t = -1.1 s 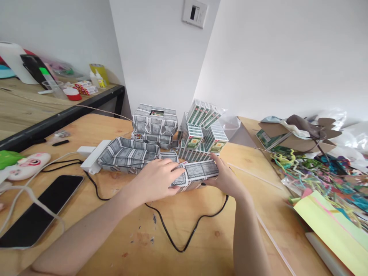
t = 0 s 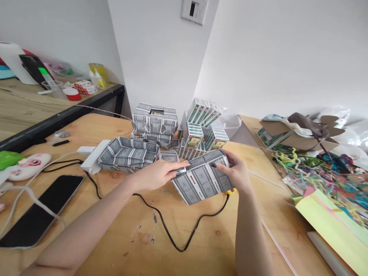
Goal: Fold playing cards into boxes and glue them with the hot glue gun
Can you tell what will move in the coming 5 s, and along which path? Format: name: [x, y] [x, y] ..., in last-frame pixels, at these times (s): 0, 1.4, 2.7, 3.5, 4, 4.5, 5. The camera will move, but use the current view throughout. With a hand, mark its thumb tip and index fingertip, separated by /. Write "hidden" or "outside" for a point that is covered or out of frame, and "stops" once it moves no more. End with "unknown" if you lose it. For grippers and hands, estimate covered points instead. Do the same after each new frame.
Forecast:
left hand: [176, 172]/[192, 164] [180, 172]/[191, 163] [180, 175]/[191, 172] [182, 178]/[190, 170] [181, 177]/[191, 169] [181, 176]/[193, 166] [178, 178]/[188, 171]

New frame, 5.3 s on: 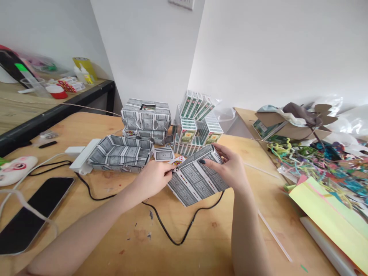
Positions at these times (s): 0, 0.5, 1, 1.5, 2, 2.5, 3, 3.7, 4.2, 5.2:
left hand: [172, 171]/[181, 169] [168, 177]/[185, 167] [171, 171]/[182, 164] [172, 174]/[181, 167] [170, 173]/[183, 167] [167, 175]/[177, 168] [163, 179]/[181, 166] [164, 175]/[181, 166] [170, 169]/[182, 164] [167, 170]/[184, 162]

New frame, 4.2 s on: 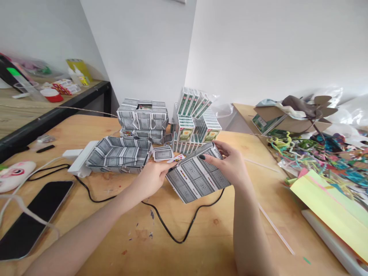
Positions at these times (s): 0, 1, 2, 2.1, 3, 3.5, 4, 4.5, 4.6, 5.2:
grey patterned playing-card box: [198, 173] [198, 173] [198, 173] [198, 173] [198, 174] [199, 177] [196, 171] [199, 168] [199, 168] [187, 162]
left hand: [168, 168]/[181, 162] [165, 169]/[182, 161] [166, 167]/[179, 164] [164, 168]/[179, 163] [164, 172]/[179, 167] [171, 186]/[167, 182] [174, 192]/[181, 170] [177, 187]/[181, 167] [177, 187]/[182, 167] [174, 190]/[167, 174]
right hand: [203, 157]/[210, 142] [204, 155]/[210, 143] [204, 155]/[210, 142] [204, 155]/[210, 143] [205, 155]/[210, 143] [205, 161]/[208, 145] [204, 172]/[207, 148] [206, 171]/[209, 146] [206, 170]/[208, 146] [236, 168]/[238, 174]

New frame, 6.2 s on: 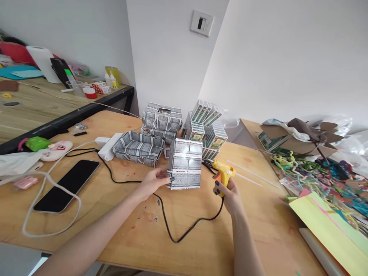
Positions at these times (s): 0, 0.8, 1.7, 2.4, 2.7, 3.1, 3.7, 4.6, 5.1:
grey patterned playing-card box: [186, 163] [184, 165] [183, 166] [182, 165] [182, 165] [181, 165] [181, 165] [179, 164] [178, 164]
yellow hot glue gun: [224, 175] [204, 189] [202, 192] [201, 194] [200, 193] [201, 193] [202, 194] [202, 190] [202, 191]
left hand: [173, 179]/[172, 173] [173, 178]/[172, 174] [173, 175]/[170, 176] [172, 171]/[171, 171] [172, 171]/[171, 171] [172, 172]/[169, 172] [172, 174]/[171, 172] [169, 170]/[168, 171] [170, 169]/[168, 170]
right hand: [217, 182]/[220, 177] [198, 195]/[197, 187] [201, 195]/[201, 188] [200, 196]/[199, 190] [200, 194]/[199, 189] [201, 194]/[199, 190] [197, 192]/[199, 189] [199, 191]/[199, 187] [202, 195]/[201, 191]

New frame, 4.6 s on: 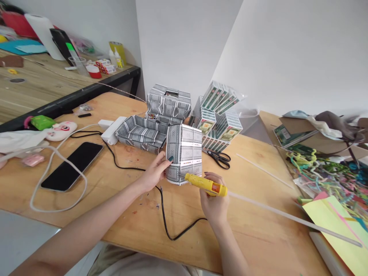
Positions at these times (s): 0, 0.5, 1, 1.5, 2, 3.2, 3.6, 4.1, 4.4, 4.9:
grey patterned playing-card box: [184, 154] [183, 154] [183, 153] [176, 156] [177, 156] [180, 156] stops
yellow hot glue gun: [208, 185] [207, 184] [211, 184] [238, 182] [236, 187] stops
left hand: [173, 160]/[172, 161] [174, 159]/[172, 159] [173, 158]/[171, 158] [172, 161]/[173, 155] [173, 162]/[174, 156] [177, 164]/[178, 156] [178, 167]/[178, 160] stops
right hand: [205, 185]/[205, 180] [207, 188]/[206, 184] [210, 189]/[210, 187] [231, 186]/[237, 190] [240, 177]/[249, 184] [177, 175]/[181, 169] [178, 178]/[177, 177] [178, 179]/[177, 180] stops

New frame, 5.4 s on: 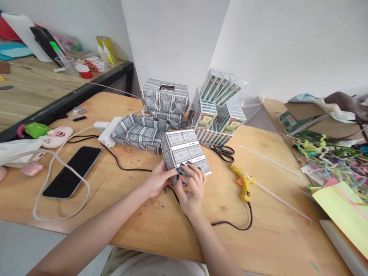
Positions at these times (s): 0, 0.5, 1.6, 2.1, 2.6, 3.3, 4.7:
right hand: [181, 179]/[180, 183] [182, 178]/[181, 182] [183, 177]/[182, 179] [184, 181]/[186, 174] [184, 181]/[181, 181] [193, 183]/[186, 175] [201, 173]/[196, 169]

